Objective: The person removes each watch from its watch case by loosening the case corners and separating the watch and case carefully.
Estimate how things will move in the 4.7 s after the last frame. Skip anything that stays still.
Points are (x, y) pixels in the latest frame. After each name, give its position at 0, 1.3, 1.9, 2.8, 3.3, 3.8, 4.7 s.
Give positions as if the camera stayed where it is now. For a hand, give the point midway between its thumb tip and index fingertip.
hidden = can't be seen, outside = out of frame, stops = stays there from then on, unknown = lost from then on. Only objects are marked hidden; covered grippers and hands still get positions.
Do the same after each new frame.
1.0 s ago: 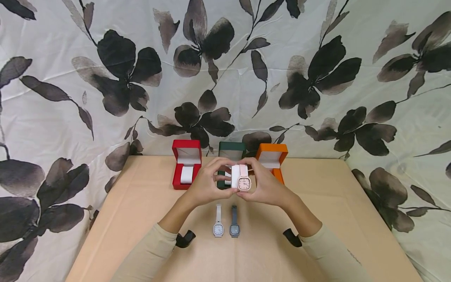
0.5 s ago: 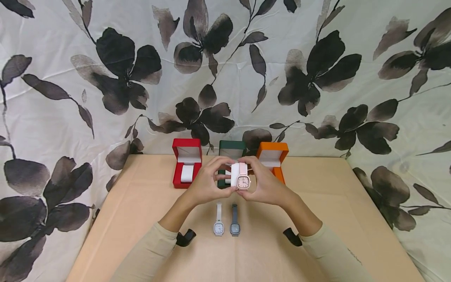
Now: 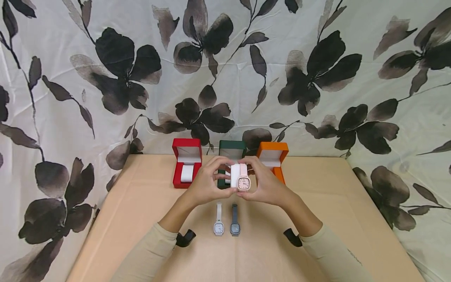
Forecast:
pink wristwatch: (244, 180) (242, 180) (243, 179) (244, 180) (247, 179) (249, 175) (256, 188)
white watch cushion: (235, 175) (234, 174) (233, 173) (233, 175) (232, 174) (227, 169) (226, 171)
left hand: (240, 177) (237, 175) (238, 174) (237, 175) (234, 175) (229, 169) (227, 171)
right hand: (243, 178) (243, 178) (244, 176) (244, 177) (246, 177) (249, 173) (258, 186)

